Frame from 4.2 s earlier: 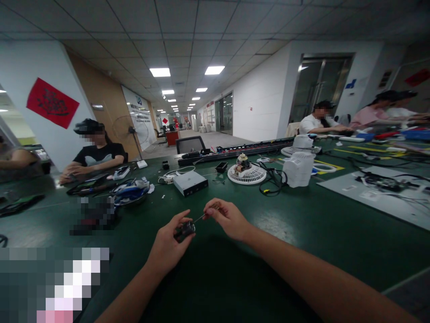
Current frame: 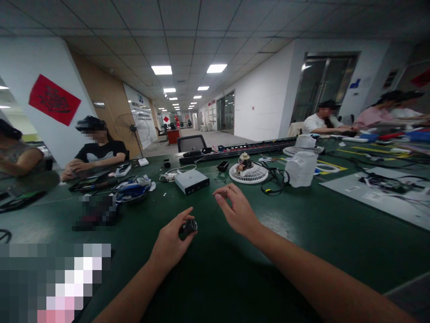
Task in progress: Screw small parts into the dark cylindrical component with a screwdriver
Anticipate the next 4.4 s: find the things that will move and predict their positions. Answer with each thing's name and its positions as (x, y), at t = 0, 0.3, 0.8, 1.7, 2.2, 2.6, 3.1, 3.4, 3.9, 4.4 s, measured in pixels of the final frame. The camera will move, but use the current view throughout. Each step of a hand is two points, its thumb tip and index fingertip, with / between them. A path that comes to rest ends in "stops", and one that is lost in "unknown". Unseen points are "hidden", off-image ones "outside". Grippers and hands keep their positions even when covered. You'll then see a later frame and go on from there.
dark cylindrical component: (188, 229) (189, 231) (189, 229) (190, 230) (193, 235) (189, 229) (193, 228) (189, 229) (190, 229) (195, 235)
small red-handled screwdriver: (224, 196) (207, 213) (208, 215) (208, 211) (211, 215) (208, 216) (211, 216) (220, 206) (216, 221) (216, 225)
small round metal cap: (194, 225) (195, 226) (195, 226) (196, 226) (199, 234) (194, 226) (200, 226) (212, 227) (208, 229) (204, 231)
left hand: (192, 232)/(192, 208) (195, 234)/(194, 208) (194, 233)/(192, 208) (194, 234)/(194, 210) (195, 237)/(202, 221) (196, 230)/(196, 217) (194, 232)/(196, 223) (190, 232)/(194, 222) (192, 233)/(195, 223) (199, 240)/(202, 227)
right hand: (218, 195)/(214, 198) (209, 208)/(207, 209) (209, 208)/(208, 211) (210, 205)/(209, 208) (211, 206)/(211, 211) (210, 210)/(209, 213) (211, 207)/(212, 212) (214, 207)/(210, 210) (208, 238)/(211, 227) (206, 233)/(204, 231)

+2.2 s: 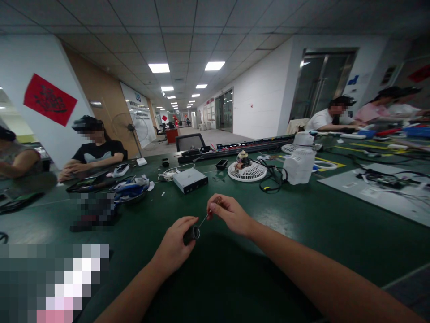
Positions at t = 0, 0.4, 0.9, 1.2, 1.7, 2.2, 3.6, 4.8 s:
dark cylindrical component: (191, 234) (188, 228) (191, 226) (187, 228) (189, 228) (193, 234) (197, 238) (188, 225)
small red-handled screwdriver: (208, 214) (206, 215) (209, 215) (217, 204) (215, 220) (214, 223) (214, 222) (210, 210)
small round metal cap: (197, 232) (192, 225) (198, 225) (210, 225) (206, 227) (202, 230) (204, 236) (193, 222)
left hand: (193, 236)/(201, 219) (195, 229)/(194, 215) (193, 231)/(194, 222) (189, 231)/(192, 221) (190, 232)/(193, 222) (197, 239)/(200, 225) (197, 244)/(206, 228) (194, 230)/(194, 219)
right hand: (208, 204)/(209, 210) (208, 208)/(206, 212) (209, 205)/(210, 210) (212, 205)/(208, 209) (207, 236)/(209, 225) (204, 232)/(202, 230) (204, 239)/(207, 228) (210, 205)/(209, 209)

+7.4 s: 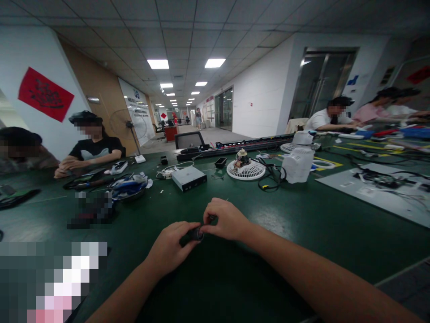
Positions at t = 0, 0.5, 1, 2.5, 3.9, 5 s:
dark cylindrical component: (192, 236) (198, 240) (196, 231) (185, 224) (185, 225) (191, 225)
small red-handled screwdriver: (211, 218) (215, 223) (214, 218) (206, 207) (214, 217) (214, 204)
small round metal cap: (201, 232) (206, 239) (202, 229) (193, 218) (202, 221) (197, 222)
left hand: (196, 242)/(201, 227) (201, 247)/(207, 235) (197, 237)/(201, 226) (192, 229)/(191, 217) (189, 229)/(192, 219) (193, 231)/(195, 218)
right hand: (201, 231)/(205, 226) (207, 241)/(208, 233) (202, 236)/(200, 225) (206, 204)/(205, 206) (205, 223)/(202, 221) (208, 206)/(204, 207)

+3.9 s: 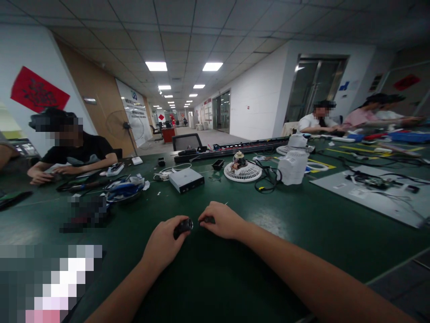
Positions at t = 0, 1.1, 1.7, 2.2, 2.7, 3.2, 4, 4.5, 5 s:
dark cylindrical component: (183, 227) (188, 227) (183, 227) (185, 228) (183, 227) (187, 232) (189, 235) (183, 227) (186, 230)
small red-handled screwdriver: (211, 219) (212, 206) (205, 211) (206, 212) (211, 227) (211, 220) (208, 217) (212, 205) (208, 208)
small round metal cap: (200, 223) (195, 224) (191, 222) (193, 223) (194, 224) (195, 224) (197, 233) (191, 223) (194, 225)
left hand: (186, 231)/(189, 221) (190, 233)/(192, 220) (189, 232)/(188, 220) (189, 232)/(190, 221) (187, 231)/(188, 221) (190, 236)/(193, 223) (191, 240)/(197, 227) (188, 231)/(189, 221) (190, 234)/(192, 223)
right hand: (203, 225)/(199, 223) (205, 208)/(201, 209) (202, 204)/(203, 210) (204, 205)/(205, 212) (204, 247)/(205, 235) (204, 225)/(195, 224) (198, 233)/(199, 221) (214, 191)/(210, 200) (208, 199)/(206, 206)

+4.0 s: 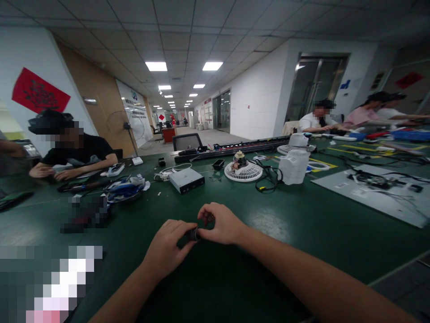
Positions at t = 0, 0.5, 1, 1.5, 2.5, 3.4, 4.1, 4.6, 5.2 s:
dark cylindrical component: (189, 236) (184, 227) (186, 230) (184, 229) (183, 227) (182, 227) (187, 230) (191, 233) (179, 222)
small red-handled screwdriver: (209, 217) (212, 206) (209, 209) (208, 209) (204, 212) (218, 218) (209, 222) (210, 215) (215, 200)
small round metal cap: (198, 233) (192, 224) (194, 226) (192, 224) (192, 223) hidden (195, 229) (197, 231) (186, 218)
left hand: (192, 240)/(198, 228) (189, 232)/(190, 221) (191, 234)/(193, 224) (190, 232)/(191, 222) (189, 231)/(189, 220) (181, 230)/(188, 220) (190, 236)/(195, 224) (193, 238)/(198, 225) (184, 224)/(185, 214)
right hand: (199, 233)/(200, 222) (215, 191)/(211, 201) (209, 199)/(207, 207) (209, 199)/(207, 207) (206, 203)/(203, 208) (198, 243)/(193, 226) (197, 234)/(195, 229) (196, 231)/(199, 224) (208, 201)/(202, 198)

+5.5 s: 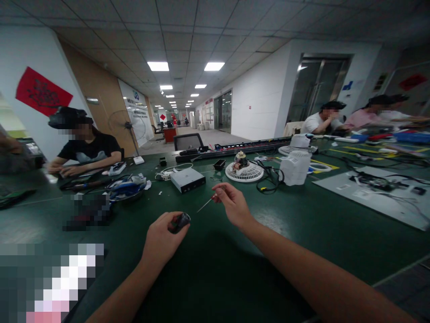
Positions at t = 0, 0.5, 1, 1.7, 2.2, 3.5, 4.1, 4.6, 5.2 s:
dark cylindrical component: (179, 223) (181, 223) (182, 225) (182, 225) (183, 226) (187, 230) (191, 236) (188, 227) (182, 225)
small red-handled screwdriver: (213, 198) (205, 204) (207, 204) (206, 207) (207, 208) (211, 220) (211, 222) (211, 206) (205, 205)
small round metal cap: (187, 217) (189, 218) (191, 220) (190, 221) (199, 229) (197, 223) (199, 233) (195, 224) (190, 221)
left hand: (187, 225)/(184, 215) (187, 226)/(187, 213) (189, 228)/(188, 214) (188, 229)/(189, 216) (189, 230)/(189, 217) (193, 234)/(195, 221) (195, 240)/(199, 226) (192, 233)/(194, 220) (189, 229)/(188, 217)
right hand: (215, 189)/(212, 191) (208, 199)/(206, 200) (210, 198)/(208, 201) (208, 198)/(206, 202) (207, 200)/(206, 204) (203, 225)/(198, 222) (199, 233)/(205, 230) (205, 210)/(201, 209) (207, 200)/(204, 201)

